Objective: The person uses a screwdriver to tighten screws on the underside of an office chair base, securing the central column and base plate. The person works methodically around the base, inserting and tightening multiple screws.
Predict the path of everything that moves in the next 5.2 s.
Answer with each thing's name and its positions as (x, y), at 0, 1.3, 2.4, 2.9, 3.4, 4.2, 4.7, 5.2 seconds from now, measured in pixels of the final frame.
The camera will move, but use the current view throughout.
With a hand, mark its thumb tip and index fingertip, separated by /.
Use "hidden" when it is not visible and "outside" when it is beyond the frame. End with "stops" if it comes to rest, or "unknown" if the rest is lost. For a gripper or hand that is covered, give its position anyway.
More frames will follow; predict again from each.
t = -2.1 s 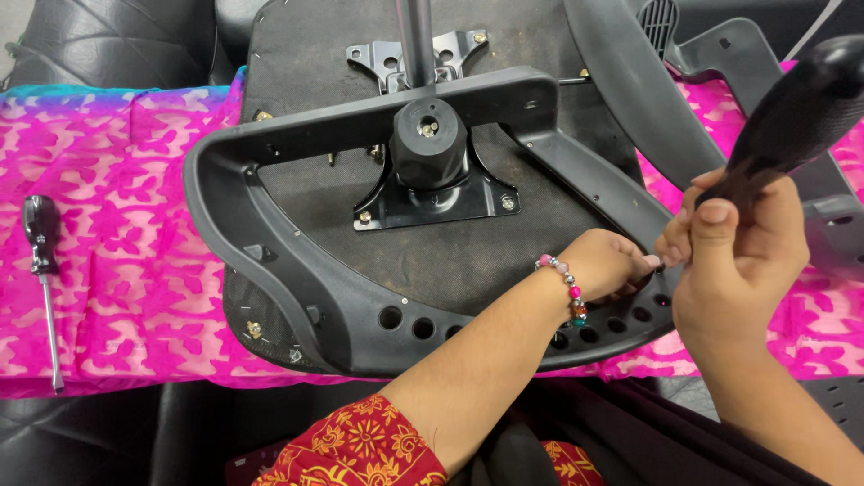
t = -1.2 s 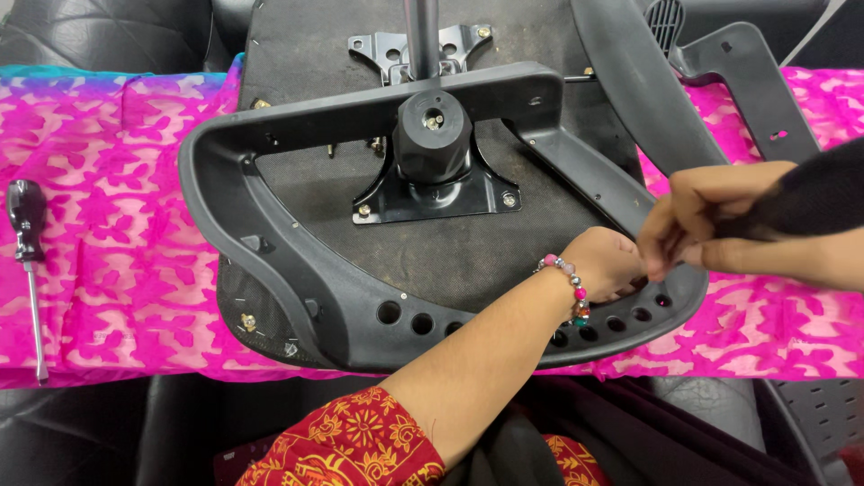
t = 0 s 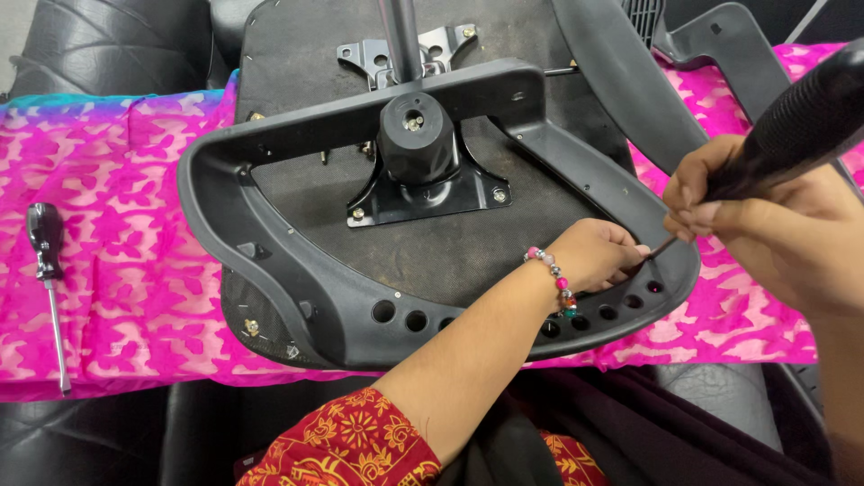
large black-handled screwdriver: (751, 165) (745, 168) (752, 225) (689, 222) (756, 177) outside (833, 197) (804, 192)
left hand: (649, 249)/(637, 264) (658, 248)/(640, 269) (634, 252)/(625, 266) (661, 261)/(673, 260) (645, 254)/(638, 267) stops
right hand: (700, 217)/(686, 199) (680, 210)/(662, 207) (672, 274)/(638, 251) (641, 287)/(581, 279) (659, 182)/(649, 185) (851, 155)/(818, 171) (767, 168)/(745, 173) (745, 199)/(730, 188)

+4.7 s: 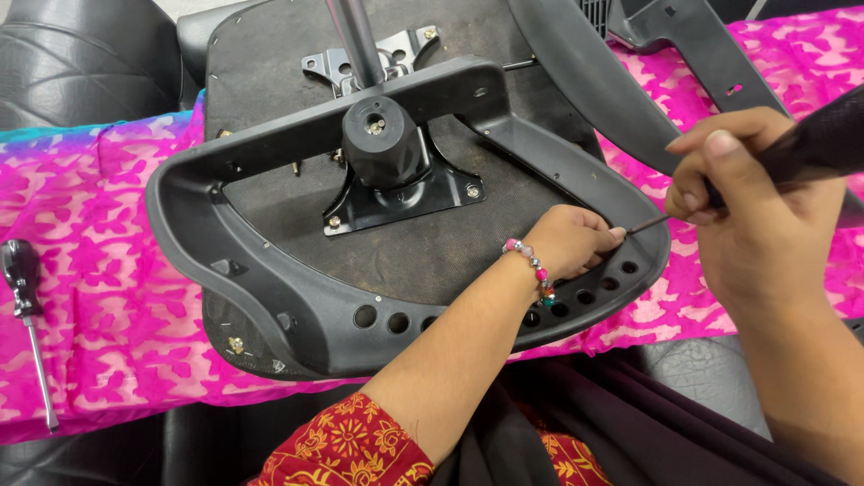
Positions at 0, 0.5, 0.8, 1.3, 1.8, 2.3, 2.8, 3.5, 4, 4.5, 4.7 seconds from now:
large black-handled screwdriver: (772, 165) (749, 163) (732, 162) (712, 156) (710, 164) (712, 182) (732, 183) (710, 166) (700, 156) (719, 158) (693, 170)
left hand: (625, 232)/(614, 251) (627, 228)/(618, 249) (627, 223)/(616, 245) (619, 218)/(615, 241) (622, 215)/(616, 238) (623, 215)/(610, 241) (617, 216)/(603, 235) (622, 218)/(606, 248) (616, 222)/(604, 244) (624, 229)/(609, 253) (625, 231)/(606, 251)
right hand: (710, 142)/(691, 148) (696, 174)/(683, 164) (669, 185)/(666, 169) (658, 161)/(656, 160) (656, 168)/(661, 168) (643, 206)/(654, 179) (654, 198)/(667, 177) (638, 176)/(655, 173) (626, 201)/(613, 216) (641, 140)/(659, 204) (629, 148)/(628, 205)

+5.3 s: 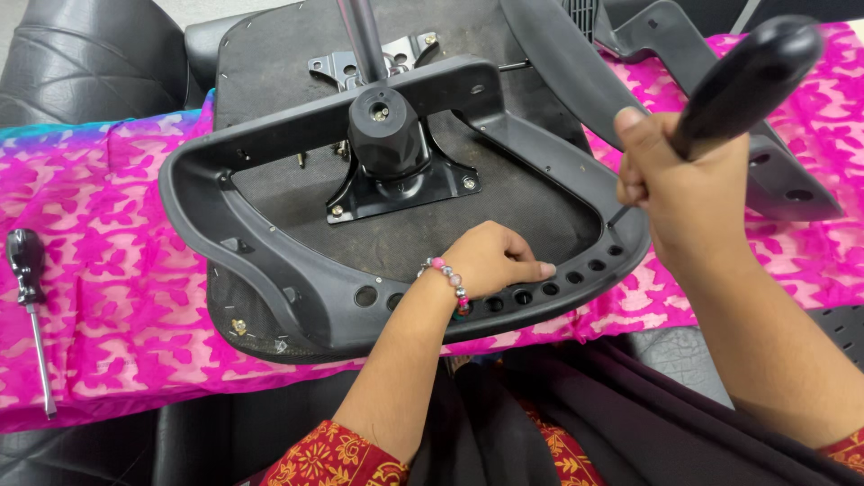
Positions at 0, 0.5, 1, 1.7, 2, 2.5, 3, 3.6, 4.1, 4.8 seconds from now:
large black-handled screwdriver: (699, 132) (741, 181) (735, 193) (690, 204) (687, 202) (629, 171) (535, 85) (505, 38) (404, 47) (437, 65)
left hand: (552, 275)/(531, 275) (514, 260)/(528, 261) (491, 226)/(501, 241) (490, 301)/(501, 293) (494, 296)/(496, 290) (503, 271)/(493, 283) (457, 189)/(457, 203) (353, 121)/(345, 130) (351, 119)/(327, 122) (353, 110)/(335, 86)
right hand: (625, 119)/(639, 168) (717, 135)/(652, 184) (736, 142)/(645, 197) (622, 184)/(605, 201) (614, 186)/(598, 201) (556, 155)/(560, 144) (456, 73)/(463, 77) (442, 48)/(455, 62) (384, 49)/(394, 63) (382, 78)/(379, 80)

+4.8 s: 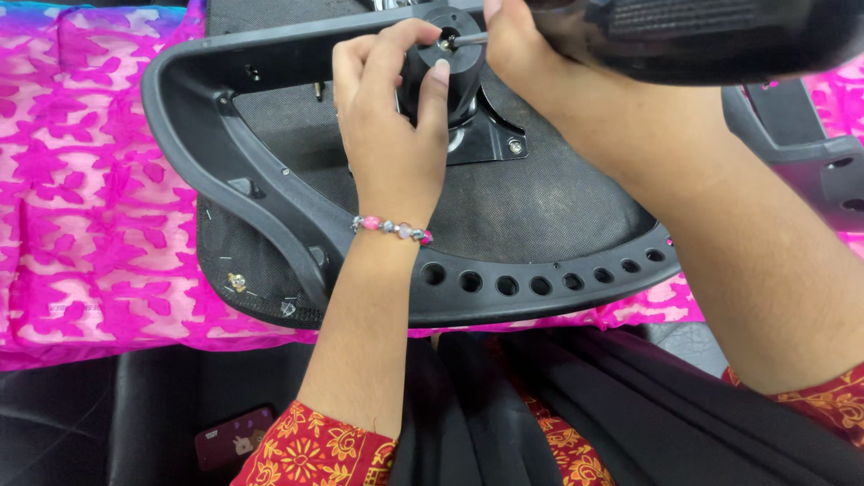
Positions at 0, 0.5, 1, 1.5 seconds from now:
large black-handled screwdriver: (601, 30) (673, 96) (705, 125) (702, 126)
left hand: (440, 68)/(429, 34) (439, 72)/(441, 41) (440, 75)/(445, 47) (441, 67)/(443, 56)
right hand: (522, 34)/(513, 36) (577, 50)/(584, 66) (632, 72)/(635, 100) (631, 78)/(629, 112)

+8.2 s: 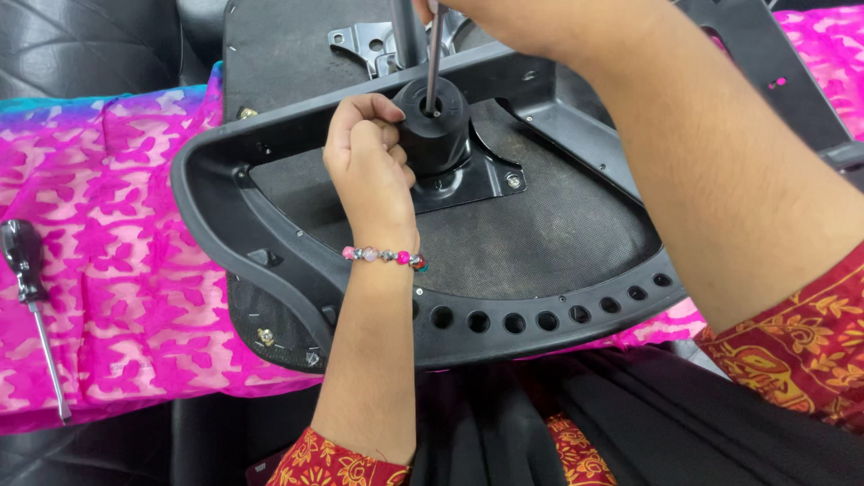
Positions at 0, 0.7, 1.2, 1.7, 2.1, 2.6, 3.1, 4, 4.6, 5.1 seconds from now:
large black-handled screwdriver: hidden (646, 58) (697, 94) (695, 93) (696, 100) (713, 104) (706, 88) (614, 28) outside outside
left hand: (377, 129)/(393, 118) (444, 114)/(437, 116) (444, 146)/(444, 135) (451, 134)/(439, 137) (438, 128)/(446, 135) (429, 127)/(436, 135) (419, 141)/(437, 141) (407, 148)/(430, 145) (401, 148)/(422, 141) (404, 145)/(408, 134)

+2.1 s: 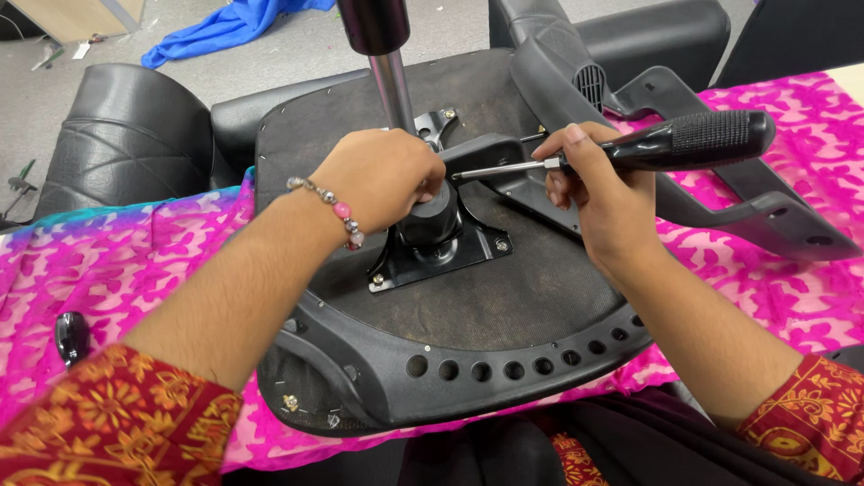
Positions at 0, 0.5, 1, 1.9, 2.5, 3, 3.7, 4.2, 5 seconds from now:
large black-handled screwdriver: (618, 154) (635, 155) (626, 143) (533, 111) (432, 89) (375, 106) (388, 107) (414, 100) (394, 102)
left hand: (417, 190)/(425, 195) (410, 190)/(416, 195) (402, 202)/(417, 200) (390, 210)/(412, 204) (386, 209)/(405, 201) (390, 206)/(393, 196) (394, 208)/(414, 196) (396, 201)/(408, 197) (403, 218)/(389, 218)
right hand: (573, 131)/(543, 156) (587, 128)/(557, 156) (575, 124)/(568, 137) (482, 156)/(474, 136) (408, 145)/(409, 134) (379, 155)/(377, 120) (373, 172)/(381, 118) (394, 146)/(382, 116) (385, 160)/(384, 99)

